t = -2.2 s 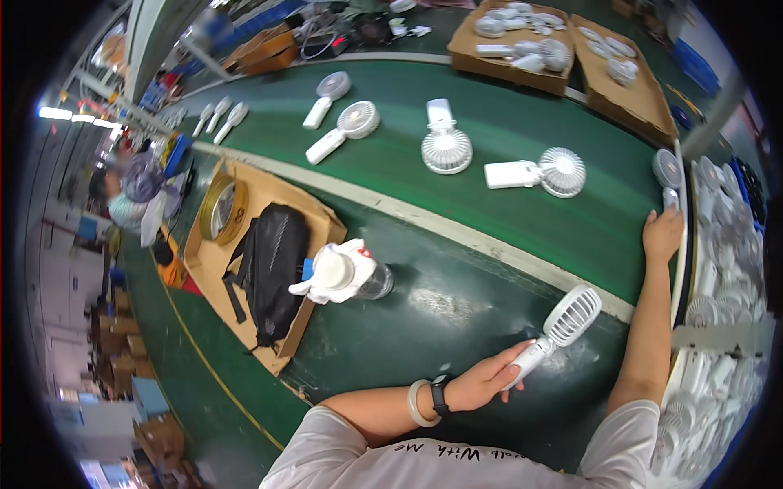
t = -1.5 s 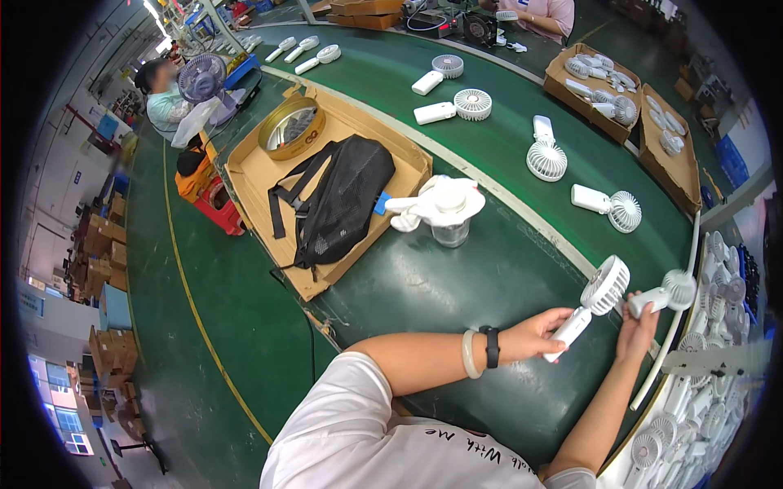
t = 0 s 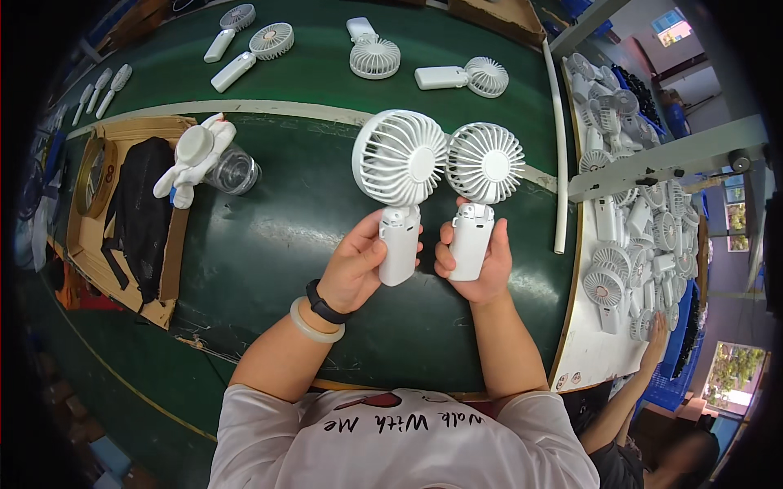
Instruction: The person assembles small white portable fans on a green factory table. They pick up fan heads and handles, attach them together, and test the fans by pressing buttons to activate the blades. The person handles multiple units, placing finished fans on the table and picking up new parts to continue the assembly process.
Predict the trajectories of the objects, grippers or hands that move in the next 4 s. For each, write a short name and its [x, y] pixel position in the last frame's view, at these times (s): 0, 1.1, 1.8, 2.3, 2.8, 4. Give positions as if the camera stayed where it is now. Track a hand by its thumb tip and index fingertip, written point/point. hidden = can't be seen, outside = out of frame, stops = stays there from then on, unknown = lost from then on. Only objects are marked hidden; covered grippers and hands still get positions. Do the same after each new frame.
white portable fan: [400, 196] [389, 213] [367, 202] [364, 216] [373, 218] [362, 205]
white portable fan: [480, 198] [482, 194] [470, 199] [471, 200] [469, 200] [419, 173]
white portable fan: [466, 77] [466, 77] [466, 77] [466, 77] [466, 77] [515, 129]
left hand: [385, 241]/[402, 209] [397, 244]/[393, 213] [402, 261]/[387, 222] [410, 277]/[399, 253] [410, 280]/[407, 242] [365, 255]/[391, 224]
right hand: [508, 218]/[460, 199] [509, 221]/[469, 197] [459, 233]/[451, 211] [452, 235]/[449, 214] [452, 234]/[449, 213] [518, 168]/[502, 145]

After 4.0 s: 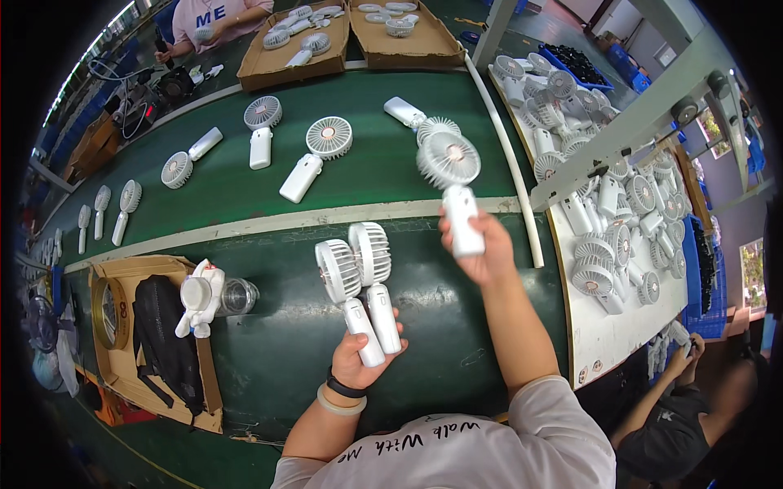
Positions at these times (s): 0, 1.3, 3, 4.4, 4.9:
white portable fan: [454, 188] [432, 225] [414, 40] stops
white portable fan: [317, 155] [317, 155] [396, 228] [413, 231] [414, 230]
left hand: [364, 338]/[379, 303] [381, 352]/[378, 302] [379, 339]/[389, 298] [387, 327]/[389, 288] [387, 328]/[390, 289]
right hand: [472, 215]/[453, 197] [429, 254]/[427, 229] [449, 271]/[402, 233] [456, 221]/[415, 217] [456, 221]/[413, 219]

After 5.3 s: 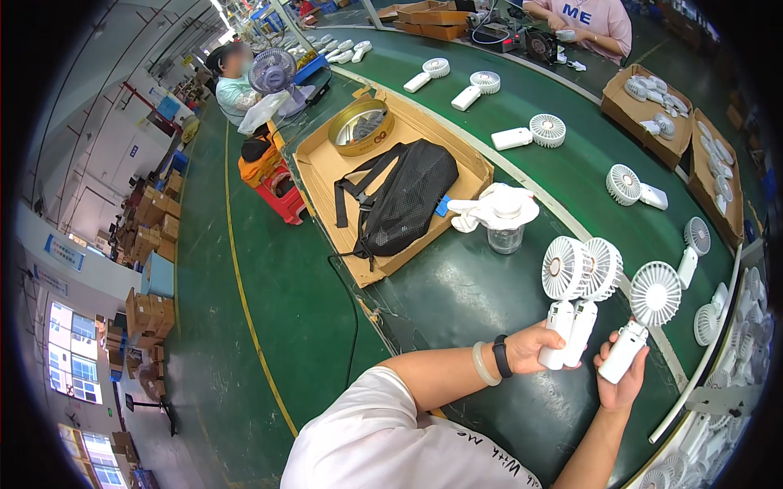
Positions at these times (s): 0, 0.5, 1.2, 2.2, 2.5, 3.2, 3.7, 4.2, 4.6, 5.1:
white portable fan: [560, 300] [564, 307] [562, 304] [560, 309] [562, 308] [556, 311] [607, 285] [601, 318] [597, 316] [614, 317]
white portable fan: [592, 297] [595, 306] [589, 307] [588, 311] [589, 312] [585, 310] [588, 318] [621, 333] stops
white portable fan: [642, 319] [649, 323] [637, 323] [627, 325] [625, 325] [623, 325] [581, 366] [637, 356] stops
left hand: [562, 347]/[585, 319] [562, 354]/[588, 331] [551, 353]/[582, 322] [550, 357]/[579, 326] [551, 356]/[581, 326] [557, 367]/[577, 329] [557, 401]/[587, 344] [573, 390]/[588, 324] [570, 389]/[586, 322] [565, 383]/[589, 337]
right hand: [649, 344]/[630, 320] [654, 349]/[637, 321] [648, 347]/[626, 319] [617, 341]/[617, 326] [610, 343]/[615, 327] [609, 343]/[614, 325] [546, 381]/[577, 327] [642, 382]/[605, 332] [641, 374]/[601, 331] [632, 370]/[609, 341]

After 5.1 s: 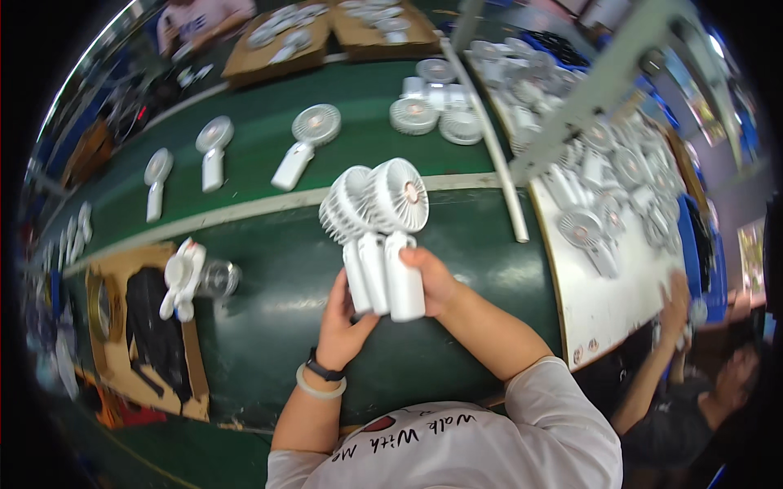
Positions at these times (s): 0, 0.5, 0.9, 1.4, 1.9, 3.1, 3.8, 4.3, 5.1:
white portable fan: [345, 232] [594, 263] hidden hidden hidden hidden hidden hidden hidden
white portable fan: [367, 232] [588, 278] hidden hidden hidden hidden hidden hidden hidden
white portable fan: [400, 233] [600, 301] [634, 251] hidden hidden hidden hidden hidden hidden
white portable fan: [307, 143] [307, 143] [307, 143] [307, 143] [365, 135] [356, 197] [374, 196] [373, 200] [381, 195]
left hand: [380, 312]/[353, 265] [379, 318]/[376, 323] [386, 320]/[384, 316] [390, 317]/[388, 309] [389, 323]/[390, 313] [378, 301]/[377, 288] [373, 282]/[373, 269] [370, 279]/[371, 268] [369, 282]/[363, 259]
right hand: [403, 248]/[364, 251] [588, 322]/[575, 294] [643, 238]/[636, 238] [522, 215]/[519, 201] [341, 166]/[350, 146] [377, 216]/[367, 184] [378, 204]/[371, 186] [375, 210]/[370, 192] [382, 203]/[376, 190]

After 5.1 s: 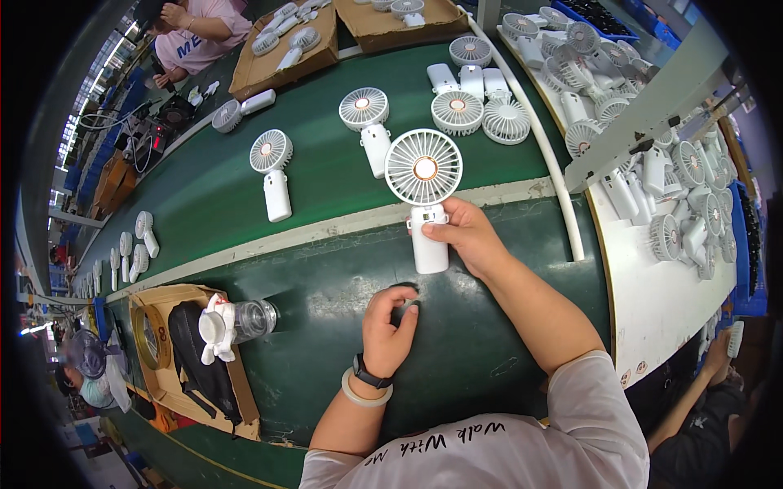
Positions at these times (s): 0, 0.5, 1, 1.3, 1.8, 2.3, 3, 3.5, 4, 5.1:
white portable fan: [426, 198] [370, 280] [385, 282] [388, 282] [372, 277] [376, 286] [348, 305] [356, 293] [347, 291] [354, 313]
white portable fan: [368, 127] [368, 127] [394, 147] [416, 187] [424, 189] [429, 193] [367, 277] [376, 277] [370, 275] [373, 289]
white portable fan: [273, 170] [273, 170] [273, 170] [273, 170] [273, 170] [273, 170] [273, 170] [379, 135] [406, 199] [422, 190]
left hand: [415, 310]/[407, 288] [406, 300]/[393, 278] [406, 303]/[399, 280] [409, 303]/[401, 279] [417, 317]/[392, 269] [414, 320]/[398, 284] [340, 326]/[378, 277] [346, 297]/[381, 288] [333, 289]/[374, 267] [363, 322]/[384, 275]
right hand: [425, 227]/[416, 209] [392, 192]/[396, 167] [443, 178]/[406, 162] [483, 228]/[420, 202] [432, 225]/[425, 188] [434, 232]/[427, 188] [401, 279]/[387, 270] [379, 181]/[395, 150] [479, 249]/[404, 207] [430, 229]/[420, 184]

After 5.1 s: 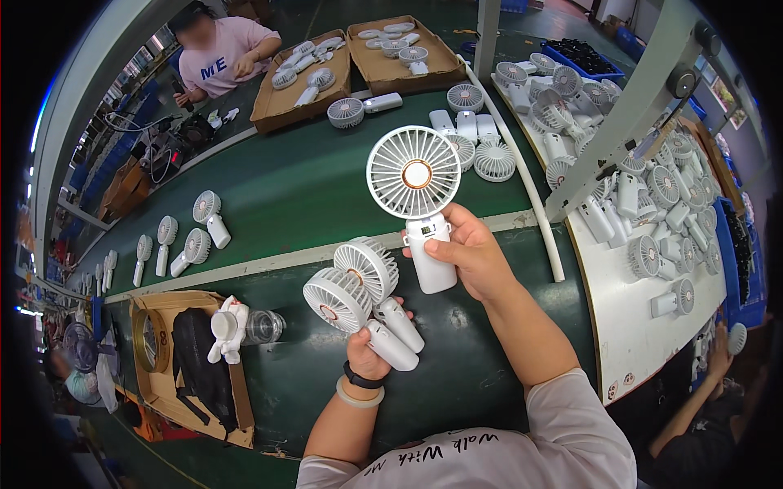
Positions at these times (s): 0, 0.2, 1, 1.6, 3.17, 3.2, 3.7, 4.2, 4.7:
white portable fan: [493, 153] [493, 153] [493, 153] [493, 153] [493, 153] [493, 153] [493, 153] [406, 192] [423, 212]
white portable fan: [454, 142] [454, 142] [454, 142] [454, 142] [434, 153] [428, 165] [411, 292] [377, 278] [373, 277]
white portable fan: [358, 318] [356, 318] [377, 263] [487, 246] hidden hidden hidden hidden hidden
white portable fan: [378, 291] [374, 290] [401, 264] [525, 252] hidden hidden hidden hidden hidden
white portable fan: [421, 207] [419, 204] [425, 286] [602, 282] hidden hidden hidden hidden hidden
left hand: [365, 329]/[384, 293] [365, 332]/[381, 290] [389, 348]/[385, 287] [392, 321]/[386, 291] [393, 318]/[377, 290] [391, 317]/[373, 288] [432, 340]/[422, 321] [378, 311]/[396, 295] [371, 306]/[391, 286]
right hand: [426, 246]/[418, 210] [421, 241]/[419, 205] [430, 323]/[403, 287] [579, 277]/[509, 262] [444, 183]/[450, 152] [443, 191]/[445, 159] [453, 175]/[430, 177] [431, 220]/[432, 185] [461, 234]/[462, 208]

